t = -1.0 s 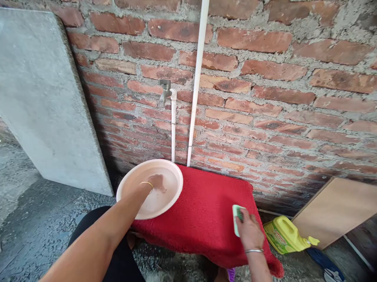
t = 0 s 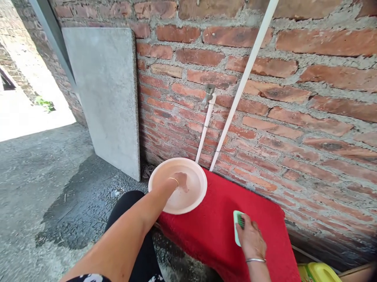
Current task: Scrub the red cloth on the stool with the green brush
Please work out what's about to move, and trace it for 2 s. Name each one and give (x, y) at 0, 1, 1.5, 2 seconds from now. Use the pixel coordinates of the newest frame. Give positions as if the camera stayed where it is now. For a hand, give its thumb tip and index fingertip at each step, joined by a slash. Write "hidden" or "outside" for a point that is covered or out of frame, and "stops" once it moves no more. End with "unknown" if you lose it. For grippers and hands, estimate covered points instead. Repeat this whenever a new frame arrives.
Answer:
green scrub brush: (240, 226) (218, 205) (268, 228) (215, 209)
right hand: (240, 222)/(242, 217) (218, 210)/(217, 200) (265, 226)/(268, 221) (217, 217)/(213, 207)

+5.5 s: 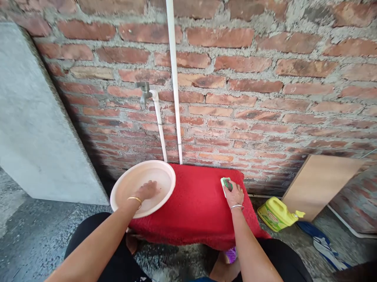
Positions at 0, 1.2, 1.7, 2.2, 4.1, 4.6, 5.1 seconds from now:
green scrub brush: (227, 186) (197, 186) (184, 182) (187, 187) hidden hidden (207, 193)
right hand: (226, 186)/(229, 182) (196, 182)/(193, 178) (180, 184)/(184, 177) (241, 195)/(245, 196) (233, 200)/(240, 195) (233, 202)/(242, 196) (238, 202)/(246, 197)

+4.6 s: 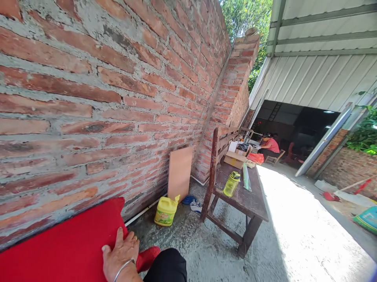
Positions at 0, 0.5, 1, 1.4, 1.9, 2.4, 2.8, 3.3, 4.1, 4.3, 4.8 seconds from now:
green scrub brush: hidden outside (44, 275) outside outside (52, 281) outside outside outside outside outside
right hand: (107, 251)/(121, 230) (111, 247)/(124, 229) (111, 243)/(125, 226) (109, 241)/(125, 227) (108, 242)/(124, 227) (108, 242)/(125, 227) (107, 239)/(124, 226) stops

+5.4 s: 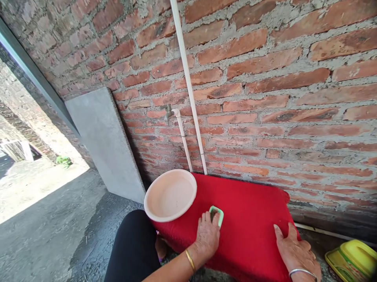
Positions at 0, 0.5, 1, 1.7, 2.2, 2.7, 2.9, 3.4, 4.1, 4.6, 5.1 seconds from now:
green scrub brush: (216, 217) (208, 217) (225, 220) (228, 205) (216, 196) (230, 199) (209, 182) (263, 196) (239, 198) (255, 242) (251, 209)
left hand: (215, 227)/(216, 213) (207, 226)/(210, 212) (224, 230)/(227, 217) (229, 213)/(229, 202) (215, 201)/(217, 192) (230, 205)/(232, 196) (210, 185)/(208, 180) (266, 204)/(264, 193) (241, 207)/(241, 195) (247, 247)/(258, 237) (251, 219)/(253, 207)
right hand: (280, 222)/(293, 225) (279, 222)/(292, 225) (279, 222)/(293, 226) (279, 224)/(293, 226) (279, 223)/(292, 226) (278, 223)/(293, 226) (280, 222)/(294, 227) (311, 233)/(308, 236) (305, 228)/(303, 234) (299, 228)/(299, 234) (308, 230)/(303, 231)

